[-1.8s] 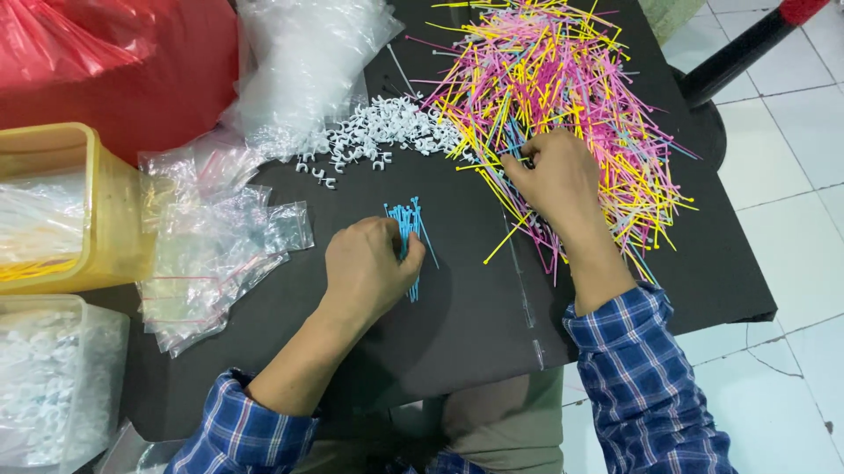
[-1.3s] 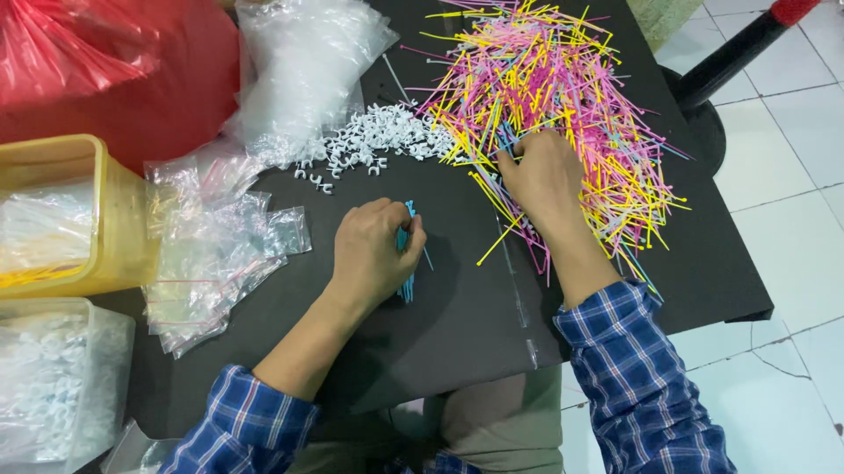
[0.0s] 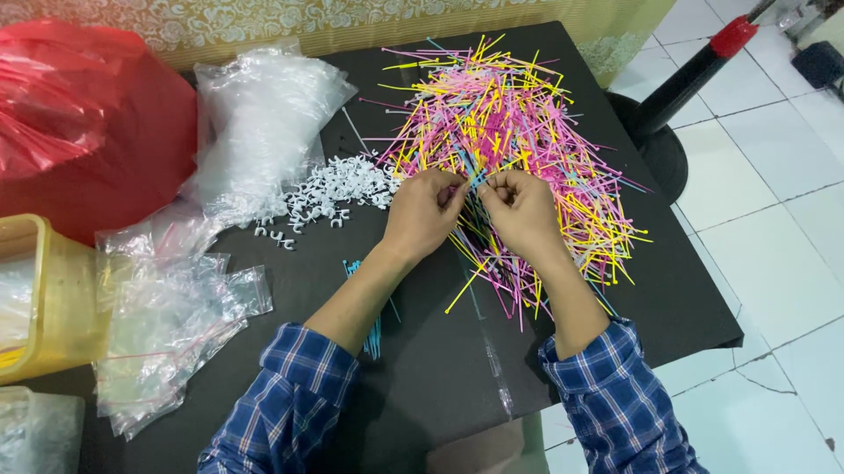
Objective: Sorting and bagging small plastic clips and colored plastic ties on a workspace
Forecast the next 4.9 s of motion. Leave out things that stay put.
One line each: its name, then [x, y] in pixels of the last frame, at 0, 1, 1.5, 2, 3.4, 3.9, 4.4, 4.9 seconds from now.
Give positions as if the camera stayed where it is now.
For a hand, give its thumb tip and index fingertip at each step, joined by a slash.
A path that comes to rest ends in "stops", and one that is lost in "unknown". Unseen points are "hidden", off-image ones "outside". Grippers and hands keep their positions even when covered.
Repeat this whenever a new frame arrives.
left hand: [467, 190]/[467, 185] [464, 168]/[473, 173] [461, 170]/[468, 176] [458, 171]/[469, 171] [461, 173]/[469, 176] [458, 171]/[467, 173] [458, 171]/[466, 173] [469, 184]/[480, 189]
right hand: [483, 191]/[483, 193] [478, 190]/[477, 193] [479, 186]/[482, 192] [466, 191]/[471, 190] [484, 189]/[480, 182] [483, 181]/[480, 180] [467, 194]/[464, 191] [477, 174]/[481, 177]

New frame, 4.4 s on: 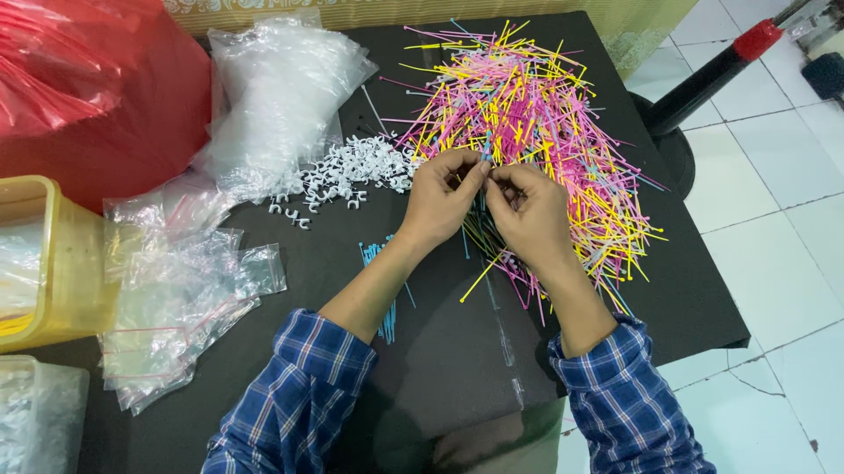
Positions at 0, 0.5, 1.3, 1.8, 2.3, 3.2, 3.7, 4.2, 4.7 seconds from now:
small bunch of blue ties: [484, 169] [496, 173] [503, 179] [482, 168] [456, 154] [459, 157] [466, 163] [472, 168] [471, 169]
left hand: [482, 160]/[490, 163] [493, 174]/[504, 180] [501, 190]/[504, 186] [481, 168]/[489, 171] [459, 141]/[469, 143] [460, 152]/[470, 156] [469, 157]/[479, 159] stops
right hand: [490, 184]/[487, 181] [502, 164]/[505, 168] [527, 163]/[519, 166] [533, 161]/[529, 165] [480, 197]/[488, 199] [500, 184]/[503, 187] [492, 178]/[487, 183] [484, 179]/[478, 185] [478, 177]/[476, 182]

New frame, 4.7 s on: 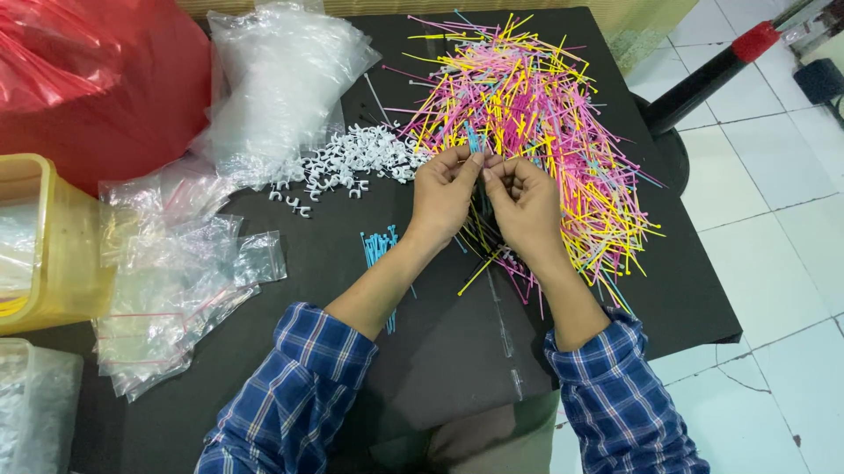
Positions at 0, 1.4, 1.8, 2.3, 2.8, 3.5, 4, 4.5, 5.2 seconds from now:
small bunch of blue ties: [477, 162] [491, 183] [496, 198] [487, 179] [490, 186] [413, 282] [410, 285] hidden hidden
single blue tie: hidden hidden hidden hidden [463, 235] [463, 235] [455, 235] [448, 254] [446, 232]
left hand: [479, 153]/[488, 148] [502, 173]/[509, 172] [506, 179]/[516, 183] [499, 155]/[509, 160] [493, 160]/[500, 161] [375, 186]/[379, 180] [402, 223]/[400, 215] [427, 241]/[434, 227] [423, 230]/[416, 231]
right hand: [485, 170]/[483, 175] [528, 148]/[525, 118] [540, 163]/[505, 147] [536, 159]/[524, 131] [487, 179]/[485, 192] [411, 267]/[412, 270] [456, 248]/[456, 242] [456, 256]/[451, 247] [462, 231]/[455, 220]

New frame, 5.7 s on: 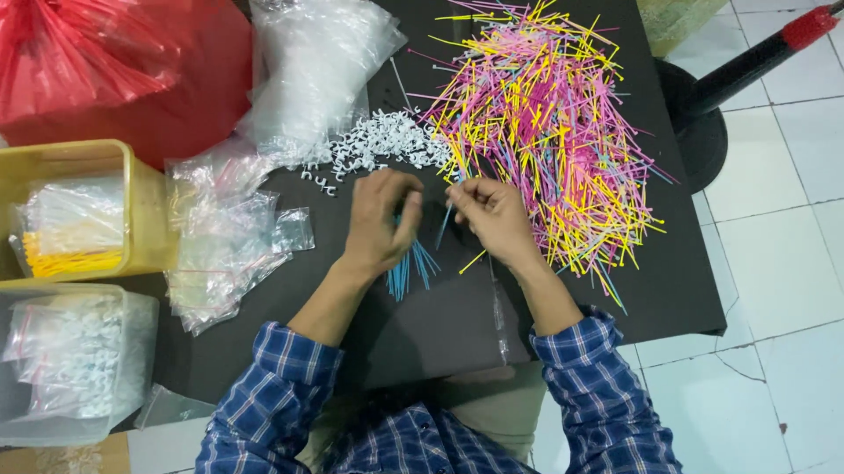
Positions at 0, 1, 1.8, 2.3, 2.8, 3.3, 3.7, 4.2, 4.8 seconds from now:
small bunch of blue and grey ties: hidden hidden hidden hidden hidden [494, 130] [491, 127] [494, 134] [506, 147]
left hand: [417, 196]/[422, 193] [400, 287]/[377, 250] [446, 171]/[443, 153] [437, 158]/[445, 148] [467, 143]/[474, 135] [497, 121]/[501, 124] [494, 113]/[495, 125] [495, 130]/[493, 138] [508, 152]/[516, 145]
right hand: [450, 187]/[451, 193] [413, 277]/[409, 257] [459, 157]/[461, 152] [495, 145]/[493, 149] [503, 143]/[499, 147] [501, 144]/[498, 146] [511, 138]/[502, 144] [527, 213]/[542, 214] [542, 151]/[536, 156]

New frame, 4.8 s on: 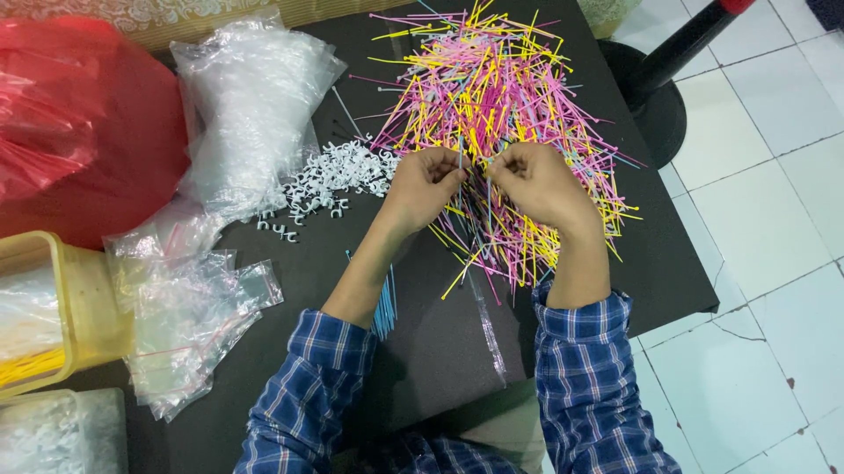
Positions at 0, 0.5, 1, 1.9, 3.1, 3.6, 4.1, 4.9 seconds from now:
small bunch of blue and grey ties: [460, 169] [472, 179] [445, 171] [445, 177] [458, 176] [448, 155] [411, 124] [414, 134]
left hand: [463, 173]/[470, 164] [466, 175]/[474, 176] [445, 166]/[449, 163] [441, 169]/[447, 171] [457, 169]/[465, 172] [444, 150]/[451, 157] [410, 125]/[420, 127] [414, 133]/[432, 132]
right hand: [495, 169]/[490, 174] [477, 158]/[489, 137] [477, 234]/[487, 231] [484, 185]/[486, 188] [477, 190]/[470, 188] [465, 173]/[463, 179] [451, 205]/[454, 196] [461, 204]/[460, 199]

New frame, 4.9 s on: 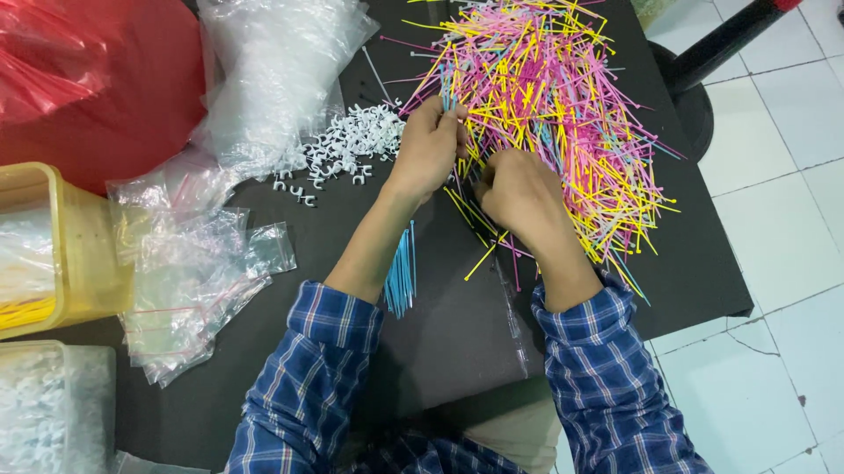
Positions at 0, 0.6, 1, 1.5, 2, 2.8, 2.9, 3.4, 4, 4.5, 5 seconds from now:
small bunch of blue and grey ties: [448, 112] [452, 117] [451, 116] [465, 129] [477, 142] [482, 137] [484, 137] [471, 134] [488, 126] [492, 122] [471, 95]
left hand: [449, 111]/[467, 112] [457, 120]/[472, 125] [457, 119]/[472, 124] [468, 131]/[481, 135] [473, 141]/[483, 143] [486, 142]/[495, 140] [488, 142]/[497, 139] [477, 139]/[481, 144] [489, 128]/[490, 134] [492, 128]/[509, 138] [478, 99]/[499, 101]
right hand: [490, 191]/[488, 185] [487, 158]/[482, 144] [499, 154]/[500, 154] [505, 148]/[505, 144] [502, 154]/[497, 145] [499, 152]/[500, 150] [501, 153]/[501, 151] [503, 157]/[506, 156] [493, 164]/[492, 148] [537, 119]/[526, 73] [514, 126]/[504, 90]

